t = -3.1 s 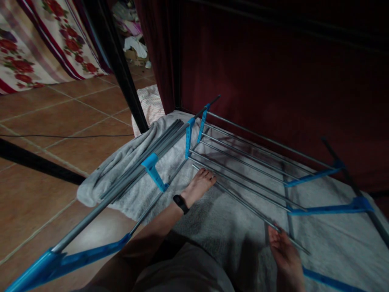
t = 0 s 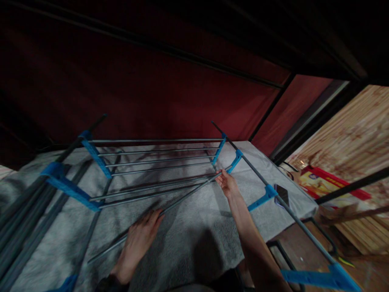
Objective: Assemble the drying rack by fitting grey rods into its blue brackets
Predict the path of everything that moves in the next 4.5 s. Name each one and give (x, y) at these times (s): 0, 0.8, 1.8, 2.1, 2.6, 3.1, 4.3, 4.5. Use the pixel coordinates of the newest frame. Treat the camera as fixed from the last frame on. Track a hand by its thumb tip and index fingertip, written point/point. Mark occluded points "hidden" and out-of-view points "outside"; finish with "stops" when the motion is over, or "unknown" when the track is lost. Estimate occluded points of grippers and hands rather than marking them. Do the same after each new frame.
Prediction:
grey metal rod: (173, 204) (168, 198) (171, 173) (172, 172) (172, 175) (170, 174) (179, 207) (178, 213)
left hand: (160, 217)/(162, 212) (157, 207)/(159, 203) (152, 180)/(157, 176) (151, 179)/(156, 174) (149, 182)/(156, 178) (149, 183)/(156, 177) (160, 219)/(164, 214) (164, 223)/(168, 218)
right hand: (221, 169)/(222, 172) (222, 169)/(222, 170) (225, 171)/(223, 167) (224, 172)/(222, 167) (223, 174)/(222, 169) (222, 173)/(222, 170) (226, 190)/(226, 190) (225, 198)/(224, 198)

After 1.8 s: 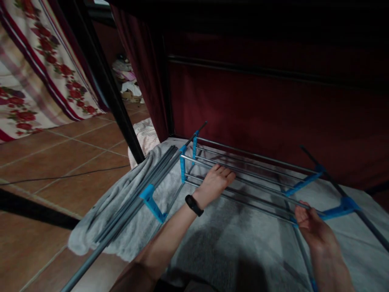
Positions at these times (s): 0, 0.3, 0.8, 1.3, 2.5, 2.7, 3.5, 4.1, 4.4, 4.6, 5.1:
grey metal rod: (240, 180) (241, 179) (239, 182) (238, 181) (235, 215) (232, 220) (232, 223) (232, 222) (229, 221) (229, 218) (235, 221)
left hand: (230, 179)/(233, 178) (227, 177)/(231, 175) (224, 179)/(228, 178) (223, 180)/(229, 178) (219, 214)/(222, 213) (220, 219)/(223, 218) (224, 224)/(226, 220) (223, 224)/(227, 220) (215, 222)/(224, 220) (221, 222)/(227, 220) (236, 226)/(238, 222)
right hand: (307, 211)/(306, 204) (305, 211)/(304, 204) (302, 214)/(302, 206) (301, 212)/(303, 208) (302, 237)/(300, 236) (295, 244)/(294, 244) (287, 246)/(286, 247) (284, 245)/(282, 246) unknown

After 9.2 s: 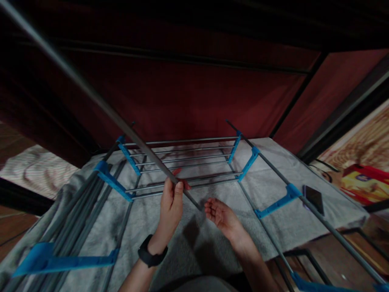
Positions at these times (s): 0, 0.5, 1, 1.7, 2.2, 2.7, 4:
grey metal rod: (146, 150) (209, 184) (194, 203) (202, 203) (200, 204) (200, 204) (181, 169)
left hand: (181, 181)/(181, 171) (201, 193)/(206, 184) (189, 209)/(197, 200) (166, 216)/(170, 212) (147, 212)/(145, 202) (157, 207)/(152, 202) (182, 174)/(183, 165)
right hand: (212, 202)/(210, 201) (225, 197)/(225, 194) (228, 197)/(228, 195) (231, 195)/(231, 196) (233, 199)/(233, 199) (232, 201)/(233, 200) (219, 203)/(217, 199)

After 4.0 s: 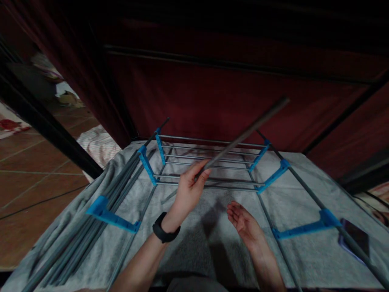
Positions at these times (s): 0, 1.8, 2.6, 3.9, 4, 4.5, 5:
grey metal rod: (210, 165) (212, 204) (210, 206) (208, 201) (208, 201) (209, 203) (210, 204)
left hand: (210, 169)/(211, 161) (183, 205)/(189, 203) (184, 208)/(192, 204) (190, 205)/(191, 203) (190, 205)/(191, 203) (188, 205)/(190, 206) (187, 206)/(190, 206)
right hand: (236, 208)/(233, 204) (247, 205)/(248, 205) (249, 205)/(248, 207) (251, 201)/(253, 204) (251, 201)/(253, 205) (250, 203)/(252, 205) (251, 204)/(251, 204)

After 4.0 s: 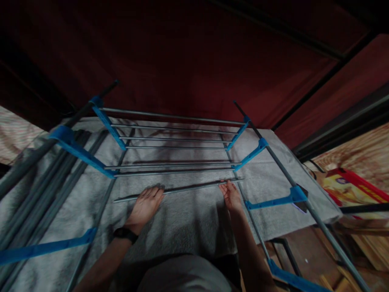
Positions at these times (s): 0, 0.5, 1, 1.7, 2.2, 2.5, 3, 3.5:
grey metal rod: (184, 188) (185, 189) (187, 190) (183, 189) (183, 184) (185, 181) (186, 180) (173, 173)
left hand: (162, 196)/(164, 193) (161, 196)/(164, 196) (160, 197)/(164, 196) (161, 196)/(164, 193) (159, 196)/(162, 192) (157, 196)/(162, 189) (156, 196)/(161, 189) (146, 181)/(153, 173)
right hand: (228, 182)/(229, 185) (227, 184)/(228, 185) (228, 184)/(228, 183) (229, 184)/(229, 184) (231, 171)/(232, 173) (229, 164)/(231, 166) (230, 163)/(232, 164) (233, 162)/(235, 163)

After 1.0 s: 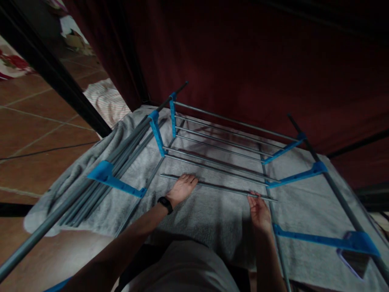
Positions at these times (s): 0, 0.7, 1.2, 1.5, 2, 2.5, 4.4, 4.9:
grey metal rod: (216, 187) (213, 185) (216, 180) (219, 177) (221, 177) (212, 166) (225, 160) (226, 160)
left hand: (192, 184)/(195, 184) (194, 183)/(196, 182) (193, 182)/(195, 180) (192, 182)/(196, 178) (192, 181)/(196, 177) (190, 166)/(197, 161) (194, 152)/(200, 147) (193, 153)/(199, 150)
right hand: (258, 197)/(258, 196) (260, 197)/(261, 197) (268, 184)/(269, 187) (269, 176)/(271, 179) (270, 175)/(271, 177) (273, 176)/(275, 178) (287, 183)/(296, 181) (284, 184)/(296, 181)

